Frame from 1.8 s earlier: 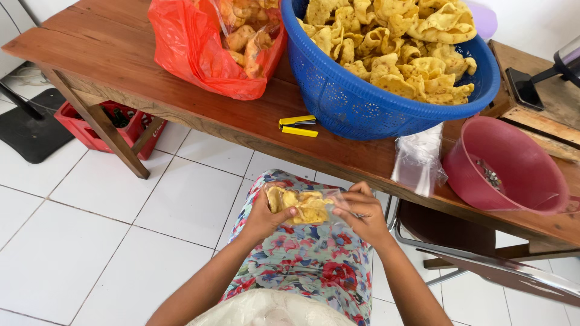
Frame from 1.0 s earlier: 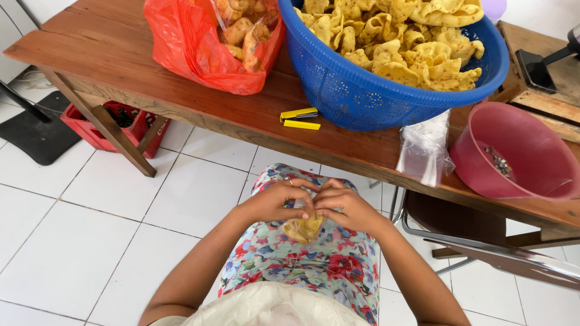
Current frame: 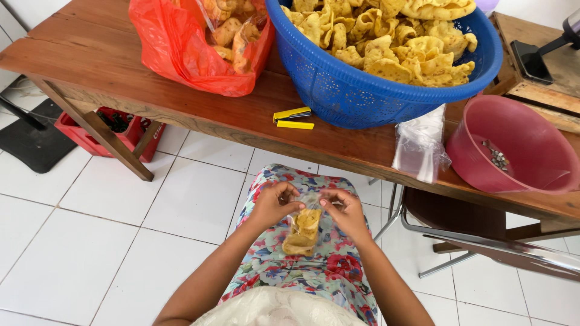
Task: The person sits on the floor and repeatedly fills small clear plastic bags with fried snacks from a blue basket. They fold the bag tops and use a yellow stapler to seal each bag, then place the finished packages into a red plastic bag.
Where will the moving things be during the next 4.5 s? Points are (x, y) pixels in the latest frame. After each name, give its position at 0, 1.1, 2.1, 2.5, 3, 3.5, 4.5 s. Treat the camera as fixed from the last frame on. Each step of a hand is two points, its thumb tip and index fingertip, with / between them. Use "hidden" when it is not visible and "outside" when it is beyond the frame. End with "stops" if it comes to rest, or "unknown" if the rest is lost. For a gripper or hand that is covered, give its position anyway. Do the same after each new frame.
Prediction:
clear bag filled with snacks: (303, 230) (310, 240) (314, 245) stops
left hand: (304, 206)/(296, 197) (297, 207)/(301, 207) (314, 218)/(313, 216) (310, 217)/(309, 212) (309, 215)/(310, 213) (315, 225)/(314, 221) (317, 225)/(316, 222)
right hand: (322, 203)/(321, 195) (335, 213)/(329, 211) (327, 223)/(326, 213) (326, 219)/(325, 216) (330, 225)/(328, 220) (337, 231)/(334, 223) (324, 227)/(324, 226)

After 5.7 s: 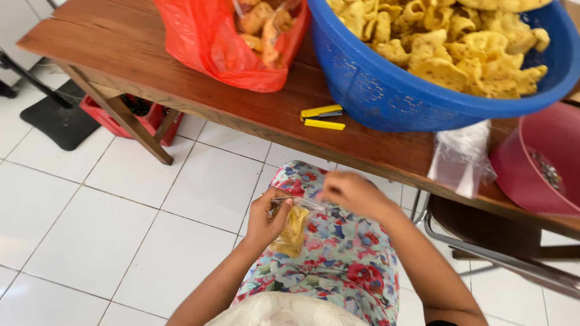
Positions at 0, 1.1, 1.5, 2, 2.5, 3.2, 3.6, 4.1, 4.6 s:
clear bag filled with snacks: (292, 227) (309, 212) (320, 217) (319, 216) (317, 219) (320, 216) (321, 217) (326, 221) (325, 230)
yellow stapler: (323, 118) (338, 177) (345, 182) (343, 183) (354, 180) (358, 182) (358, 182) (360, 183) (371, 175)
left hand: (289, 199)/(288, 201) (310, 200)/(306, 199) (324, 206)/(320, 201) (330, 208)/(324, 196) (329, 210)/(324, 197) (330, 209)/(330, 200) (335, 215)/(330, 203) (337, 220)/(333, 207) (322, 212)/(318, 204)
right hand: (318, 200)/(330, 196) (343, 172)/(340, 162) (348, 177)/(346, 169) (343, 174)/(343, 173) (363, 167)/(355, 166) (364, 169)/(359, 169) (365, 165)/(359, 168) (365, 163)/(357, 172) (390, 152)/(372, 159)

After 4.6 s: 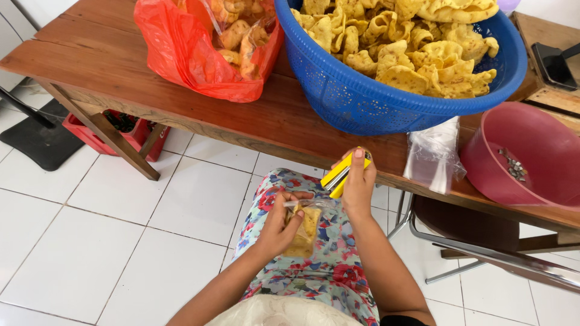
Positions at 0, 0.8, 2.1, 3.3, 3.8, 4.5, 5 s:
clear bag filled with snacks: (304, 228) (313, 229) (305, 220) outside (187, 6) hidden hidden
yellow stapler: (344, 173) (316, 188) (321, 189) (353, 177) (343, 170) (284, 132) (284, 117)
left hand: (301, 211)/(296, 204) (312, 218)/(300, 210) (312, 215)/(305, 203) (243, 19)/outside outside (168, 43)/(145, 12) outside
right hand: (360, 150)/(345, 157) (321, 169)/(317, 174) (325, 169)/(320, 177) (369, 168)/(352, 162) (352, 164)/(342, 159) (275, 145)/(277, 119) (286, 135)/(284, 119)

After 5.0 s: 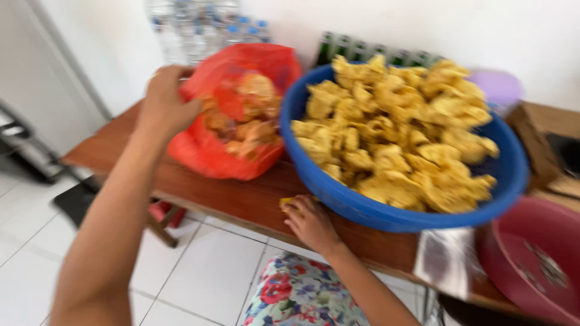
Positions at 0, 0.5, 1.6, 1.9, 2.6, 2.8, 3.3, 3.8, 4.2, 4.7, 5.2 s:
yellow stapler: (287, 205) (300, 211) stops
small clear plastic bag: hidden (455, 262) outside outside outside outside outside outside outside (307, 265) (351, 104)
yellow fried cracker: (388, 192) (388, 192) (388, 192) (388, 192) (388, 192) (388, 192) (388, 192) (388, 192) (388, 192) (388, 192) (401, 190)
left hand: (193, 99)/(186, 72) (225, 164)/(214, 145) outside/(416, 312) outside/(397, 310) outside/(393, 310) outside/(390, 310) outside/(375, 297) outside/(339, 294) outside (303, 303)/(329, 249) (380, 113)/(373, 54)
right hand: (288, 224)/(287, 208) (437, 304)/(446, 293) outside outside outside outside outside outside outside (463, 185)/(468, 169) (412, 172)/(405, 159)

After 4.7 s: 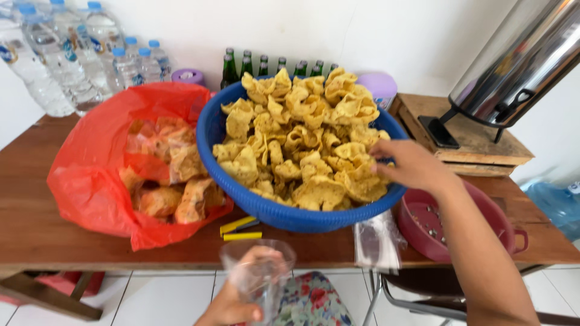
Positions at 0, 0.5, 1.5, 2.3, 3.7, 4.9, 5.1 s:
small clear plastic bag: (258, 276) (267, 110) (282, 122) (273, 118) (275, 119) (280, 118) (282, 121)
yellow fried cracker: (321, 194) (325, 182) (334, 91) (316, 91) (317, 98) (326, 110) (317, 117)
left hand: (260, 314)/(275, 255) (290, 125)/(272, 73) (288, 149)/(286, 99) (289, 135)/(274, 93) (288, 136)/(269, 100) (288, 143)/(273, 97) (287, 143)/(277, 98)
right hand: (368, 169)/(369, 155) (329, 167)/(322, 157) (346, 79)/(344, 67) (320, 96)/(320, 69) (319, 102)/(315, 96) (329, 109)/(322, 85) (327, 113)/(318, 103)

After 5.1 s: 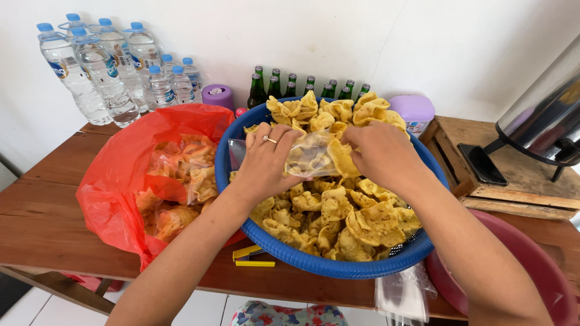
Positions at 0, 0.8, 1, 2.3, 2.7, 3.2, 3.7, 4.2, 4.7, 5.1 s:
small clear plastic bag: (304, 157) (312, 162) (314, 166) (309, 169) (309, 170) (318, 191) (323, 196) (304, 191) (290, 181) (299, 169)
yellow fried cracker: (343, 157) (334, 153) (334, 153) (327, 142) (324, 138) (320, 150) (318, 178) (308, 184) (295, 181) (297, 171)
left hand: (308, 180)/(300, 133) (302, 167)/(309, 145) (301, 166)/(308, 147) (318, 140)/(317, 139) (308, 136)/(305, 112) (297, 142)/(298, 142) (304, 155)/(301, 154) (300, 151)/(302, 150) (312, 137)/(311, 136) (333, 132)/(331, 130)
right hand: (354, 151)/(345, 139) (352, 147)/(333, 129) (347, 152)/(333, 148) (343, 140)/(337, 107) (346, 123)/(342, 119) (332, 145)/(334, 142) (328, 156)/(328, 153) (330, 167)/(335, 167) (328, 181)/(320, 173) (327, 178)/(320, 170)

